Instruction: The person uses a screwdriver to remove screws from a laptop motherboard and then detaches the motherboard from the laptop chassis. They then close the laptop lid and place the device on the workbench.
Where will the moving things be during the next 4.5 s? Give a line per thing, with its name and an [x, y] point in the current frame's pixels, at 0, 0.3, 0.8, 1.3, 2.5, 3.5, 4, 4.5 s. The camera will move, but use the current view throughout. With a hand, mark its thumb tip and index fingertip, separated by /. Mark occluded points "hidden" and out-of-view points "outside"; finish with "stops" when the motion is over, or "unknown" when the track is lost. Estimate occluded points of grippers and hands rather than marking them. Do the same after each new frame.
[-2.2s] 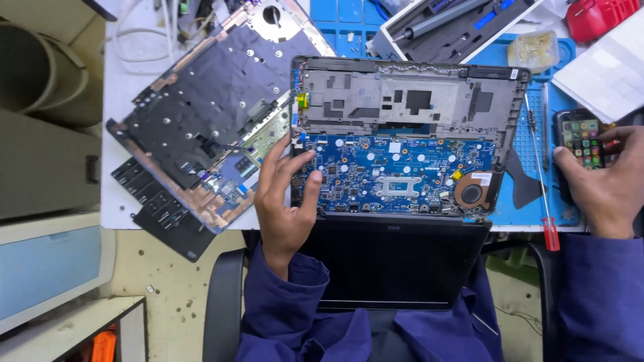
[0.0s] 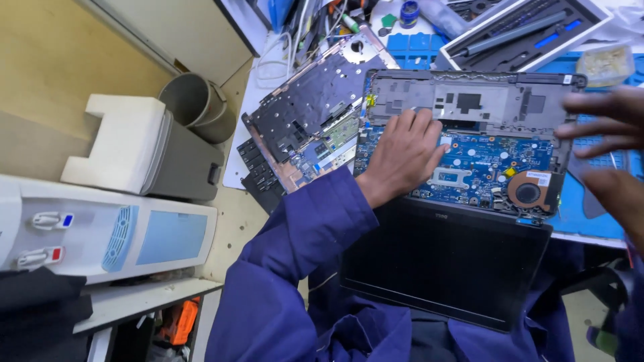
left hand: [448, 147]/[432, 132] [448, 137]/[431, 130] [420, 140]/[430, 120] [355, 133]/[364, 117] [357, 131]/[370, 126] [464, 130]/[473, 106] unknown
right hand: [573, 175]/[596, 90] [523, 128]/[525, 108] [466, 152]/[480, 134] [466, 152]/[482, 137] [474, 139]/[490, 138] unknown

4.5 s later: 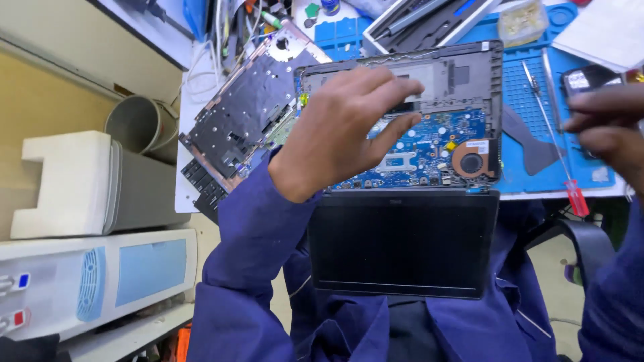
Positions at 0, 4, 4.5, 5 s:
red-handled screwdriver: [562, 153] hidden hidden [497, 246]
left hand: [416, 118]/[416, 91] [299, 165]/[280, 133] [300, 172]/[292, 147] [309, 166]/[307, 153]
right hand: [558, 131]/[553, 94] [562, 175]/[570, 166] unknown

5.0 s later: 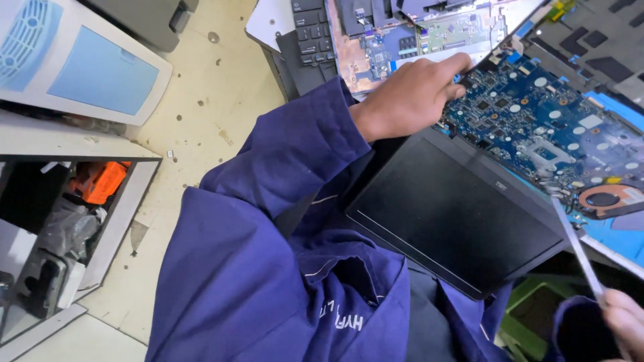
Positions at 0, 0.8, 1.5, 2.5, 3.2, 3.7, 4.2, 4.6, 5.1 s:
red-handled screwdriver: [594, 282] [423, 220] [427, 216] [417, 215] [426, 199] [445, 206] [496, 217] [508, 228] [491, 235]
left hand: [460, 91]/[468, 74] [436, 128]/[462, 55] [445, 125]/[463, 60] [440, 125]/[468, 59] [440, 123]/[476, 66] [445, 151]/[487, 96] [495, 210]/[502, 187] [501, 223]/[506, 219] [488, 221]/[504, 218]
right hand: [613, 346]/[607, 313] [412, 248]/[420, 250] [406, 246]/[426, 230] [401, 231]/[407, 224] [420, 233]/[412, 225] [417, 255]/[417, 252] [491, 282]/[455, 260] [515, 315]/[473, 299] [477, 288]/[472, 282]

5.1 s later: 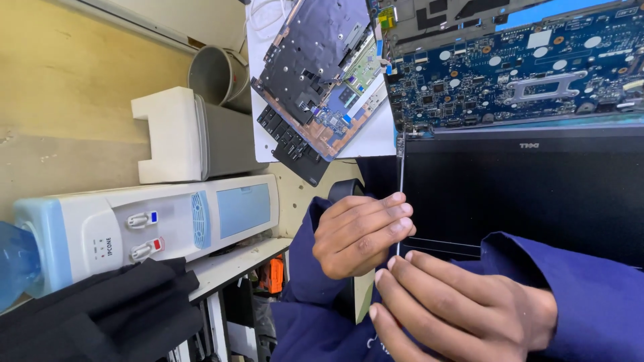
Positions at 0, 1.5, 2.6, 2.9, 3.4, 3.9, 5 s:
left hand: [415, 225]/[410, 223] [413, 221]/[412, 223] [391, 234]/[411, 217] [420, 217]/[408, 219] [402, 229]/[413, 219] [396, 230]/[421, 208] [417, 212]/[412, 209]
right hand: [383, 308]/[374, 304] [385, 303]/[375, 309] [387, 320]/[373, 318] [384, 320]/[370, 321] [390, 307]/[372, 315] [384, 336]/[381, 325] [398, 302]/[384, 288]

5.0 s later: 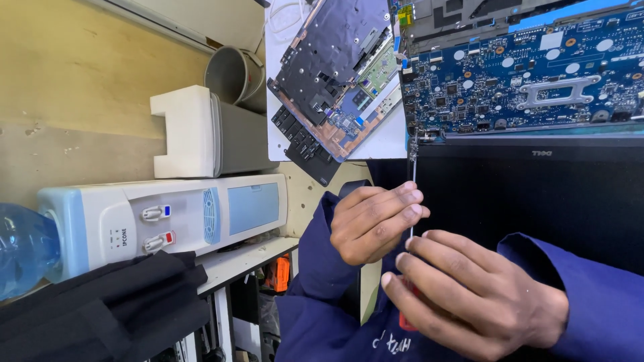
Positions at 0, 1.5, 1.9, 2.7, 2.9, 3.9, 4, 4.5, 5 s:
red-handled screwdriver: [411, 241] [408, 250] [416, 246] [410, 249] [413, 251] [447, 246] [448, 247] [450, 258] [465, 269]
left hand: [426, 214]/[421, 209] [419, 212]/[418, 211] [418, 217]/[422, 212] [416, 212]/[419, 208] [432, 211]/[415, 208] [406, 141]/[417, 136] [408, 140]/[418, 135] [416, 151]/[417, 140] [413, 152]/[423, 147]
right hand: [404, 298]/[390, 285] [387, 325]/[376, 325] [394, 329]/[384, 319] [389, 325]/[375, 327] [392, 314]/[391, 293] [442, 313]/[438, 312] [441, 313]/[439, 313] [445, 327]/[439, 312] [465, 343]/[454, 308]

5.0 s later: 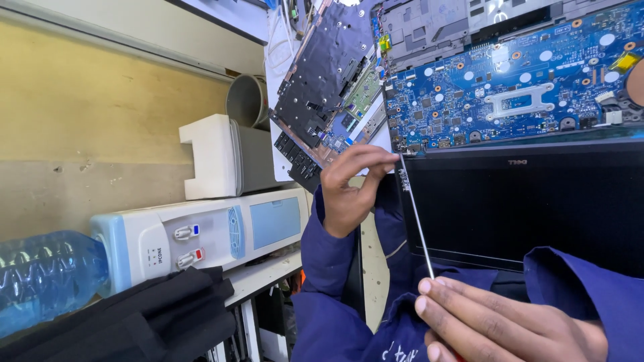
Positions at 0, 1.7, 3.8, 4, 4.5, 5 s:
opened black Dell laptop with blue motherboard: [518, 123] [513, 116] [498, 117] [508, 116] [512, 116] [516, 118]
left hand: [389, 161]/[395, 156] [400, 153]/[395, 135] [360, 63]/[351, 37] [365, 66]/[335, 37] [364, 68]/[341, 36] [363, 66]/[341, 36]

